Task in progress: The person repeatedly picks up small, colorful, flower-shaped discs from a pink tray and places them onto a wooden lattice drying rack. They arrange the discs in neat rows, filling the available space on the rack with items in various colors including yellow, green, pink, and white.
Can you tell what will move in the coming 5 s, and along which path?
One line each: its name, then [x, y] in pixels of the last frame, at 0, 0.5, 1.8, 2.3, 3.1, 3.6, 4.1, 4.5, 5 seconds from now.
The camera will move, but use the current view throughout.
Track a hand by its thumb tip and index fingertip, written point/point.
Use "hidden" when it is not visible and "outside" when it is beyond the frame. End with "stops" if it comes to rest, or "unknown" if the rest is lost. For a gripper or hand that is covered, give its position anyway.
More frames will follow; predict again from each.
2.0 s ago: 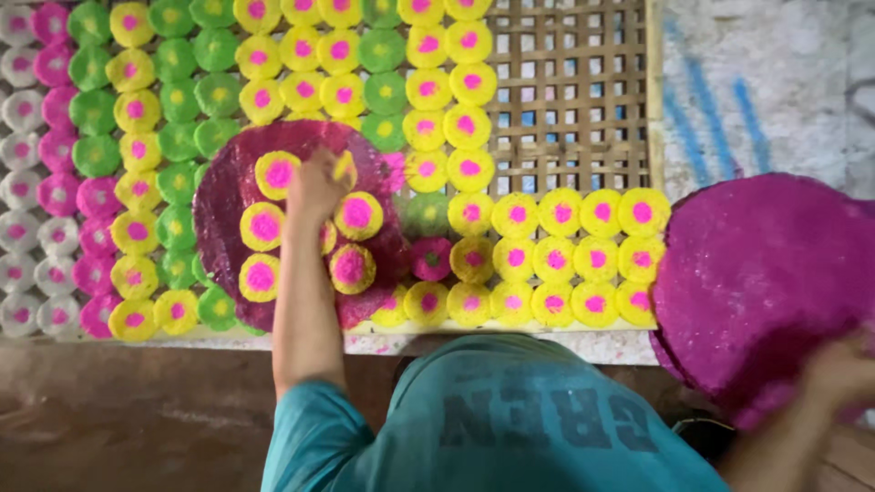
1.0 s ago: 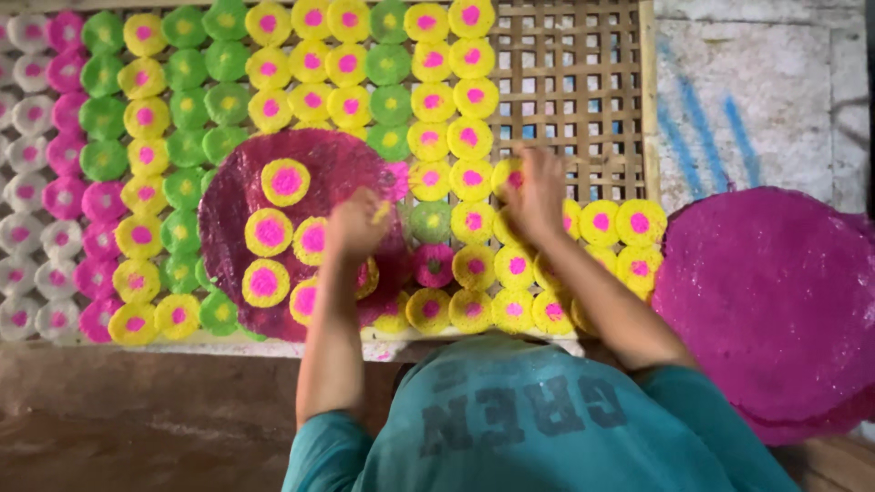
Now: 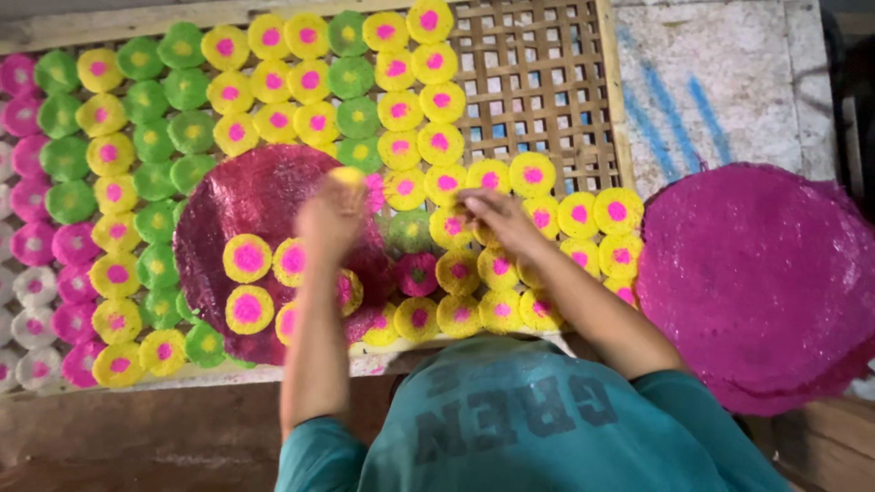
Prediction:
dark red round mesh sheet: [280, 253] [280, 253] [280, 253] [280, 253] [327, 252] [316, 248] [277, 248] [283, 253] [283, 253]
yellow disc with pink center: [344, 180] [562, 166] [577, 186] stops
yellow disc with pink center: [291, 261] [285, 261] [596, 162] [632, 177] stops
yellow disc with pink center: [246, 257] [246, 257] [240, 256] [254, 253] [488, 153] [475, 157] stops
yellow disc with pink center: [247, 309] [247, 309] [247, 309] [247, 309] [277, 296] [297, 273] [453, 146] [501, 108] [508, 120]
yellow disc with pink center: [346, 291] [346, 291] [346, 291] [346, 291] [346, 291] [346, 291] [346, 291] [305, 264] [346, 224]
left hand: [358, 197]/[344, 191] [330, 270]/[311, 244] [278, 249]/[245, 231] [262, 259]/[244, 248] [261, 284]/[229, 279] [260, 276]/[261, 267] [220, 307]/[217, 302] [297, 275]/[272, 262] [362, 227]/[348, 227]
right hand: [480, 202]/[471, 185] [580, 166]/[574, 155] [601, 163]/[609, 140] [526, 199]/[529, 179] [505, 147]/[498, 131] [416, 230]/[398, 210] [460, 146]/[458, 130] [505, 110]/[505, 91] [414, 183]/[410, 186]

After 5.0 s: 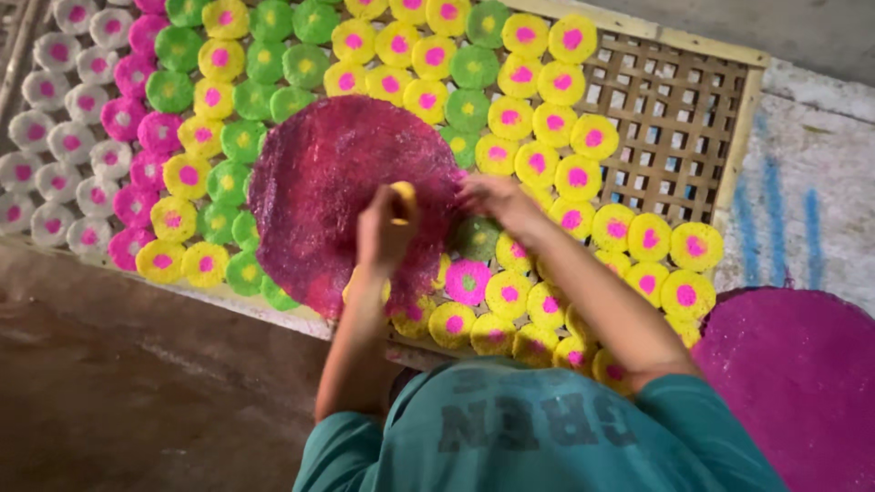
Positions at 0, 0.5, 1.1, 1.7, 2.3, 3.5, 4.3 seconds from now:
dark red round mesh sheet: [355, 205] [355, 205] [355, 205] [334, 239] [506, 276] [694, 433] [694, 433]
yellow disc with pink center: [402, 202] [593, 96] [556, 109] stops
yellow disc with pink center: [358, 287] [369, 303] [475, 161] [581, 84] [559, 59] stops
left hand: [415, 209]/[401, 205] [368, 298]/[359, 279] [465, 151]/[466, 139] [422, 244]/[394, 203] [515, 324]/[523, 283] [395, 467]/[392, 443] [78, 476]/[50, 467]
right hand: [475, 183]/[470, 184] [600, 91]/[613, 77] [495, 149]/[488, 148] [594, 83]/[605, 69] [570, 263]/[572, 246] [440, 441]/[460, 430] outside

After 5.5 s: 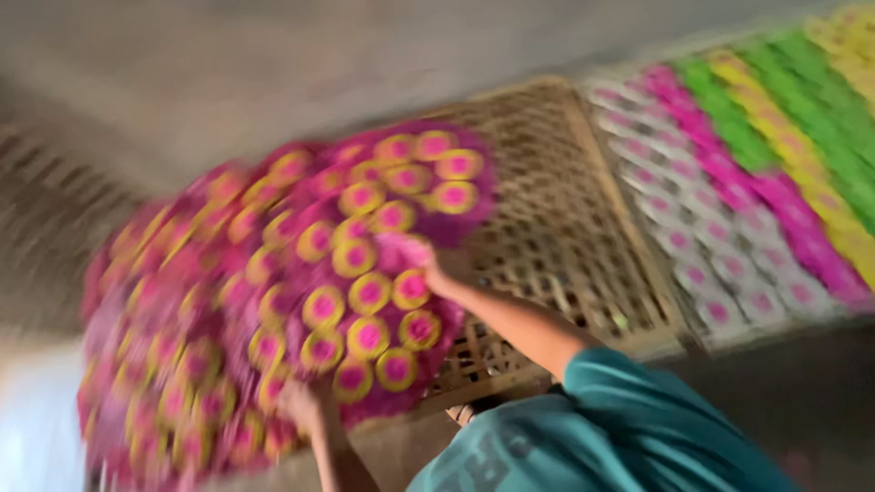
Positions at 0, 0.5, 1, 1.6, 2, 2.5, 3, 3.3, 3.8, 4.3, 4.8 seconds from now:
bright pink round mesh sheet: [369, 328] [398, 353] [861, 356] outside outside outside stops
left hand: [337, 401]/[321, 387] [379, 352]/[372, 334] [813, 295]/[831, 267] outside outside outside outside outside outside outside outside
right hand: [423, 263]/[432, 254] [481, 304]/[478, 291] outside outside outside outside outside outside outside outside outside

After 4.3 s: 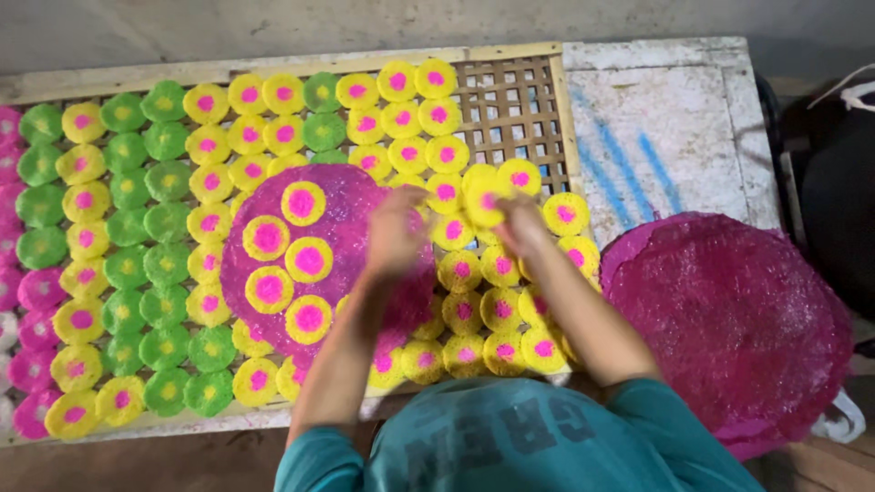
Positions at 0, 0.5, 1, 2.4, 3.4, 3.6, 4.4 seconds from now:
yellow disc with pink center: [485, 200] [560, 171] [574, 202] stops
yellow disc with pink center: [302, 202] [308, 202] [488, 181] stops
yellow disc with pink center: [265, 236] [265, 236] [265, 236] [531, 151] [526, 177] stops
yellow disc with pink center: [309, 258] [309, 258] [309, 258] [323, 267] [561, 152] [571, 165] [571, 165]
yellow disc with pink center: [269, 288] [269, 288] [269, 288] [269, 288] [290, 303] [306, 285] [493, 122]
yellow disc with pink center: [343, 307] [343, 307] [343, 307] [343, 307] [343, 307] [343, 307] [374, 328]
left hand: [430, 222]/[419, 202] [313, 213]/[288, 203] [401, 215]/[381, 191] [327, 265]/[300, 255] [281, 301]/[274, 282] [317, 282]/[304, 265] [370, 324]/[365, 308]
right hand: [497, 198]/[498, 185] [560, 169]/[569, 148] [488, 179]/[489, 167] [537, 148]/[544, 136] [547, 157]/[559, 132] [445, 232]/[436, 232] [493, 124]/[495, 95]

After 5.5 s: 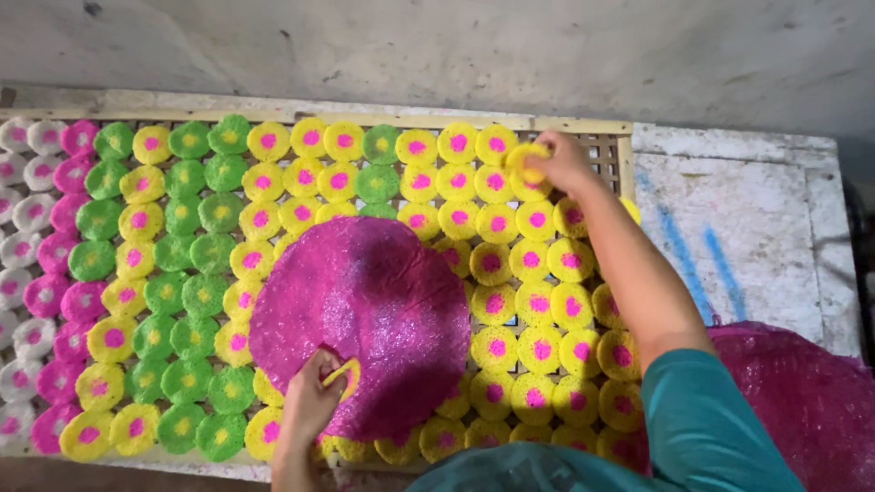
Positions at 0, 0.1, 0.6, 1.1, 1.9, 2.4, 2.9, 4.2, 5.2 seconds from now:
bright pink round mesh sheet: [360, 325] [360, 325] [360, 325] [360, 325] [375, 436] [771, 474] hidden hidden hidden
yellow disc with pink center: [528, 164] [545, 128] [514, 147] stops
yellow disc with pink center: [343, 377] [347, 376] [424, 270] [553, 182] [544, 192] stops
left hand: [343, 375]/[335, 368] [347, 371]/[341, 363] [431, 283]/[427, 272] [397, 354]/[388, 338] [344, 421]/[314, 410] outside outside outside outside
right hand: [526, 160]/[535, 147] [540, 134]/[548, 122] [472, 224]/[460, 235] [575, 176]/[571, 167] [439, 328]/[442, 316] outside [479, 440]/[497, 419] outside outside

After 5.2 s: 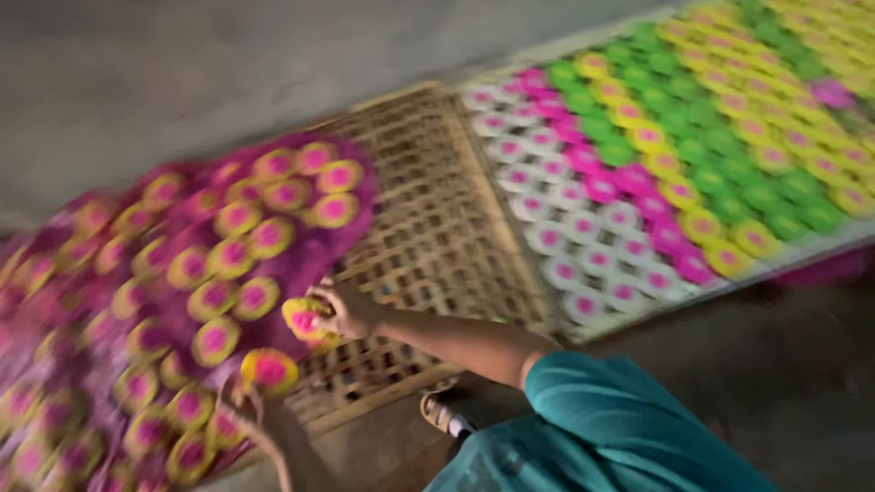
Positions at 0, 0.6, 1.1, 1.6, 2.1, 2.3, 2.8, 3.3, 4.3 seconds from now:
yellow disc with pink center: [306, 318] outside outside outside outside outside outside outside hidden
yellow disc with pink center: [314, 331] [829, 328] outside outside outside outside outside outside outside
yellow disc with pink center: [269, 370] [825, 342] outside outside outside outside outside outside outside
left hand: [254, 381]/[229, 379] [803, 306]/[822, 308] outside outside outside outside outside outside outside
right hand: [313, 325]/[313, 305] outside outside outside outside outside outside outside outside

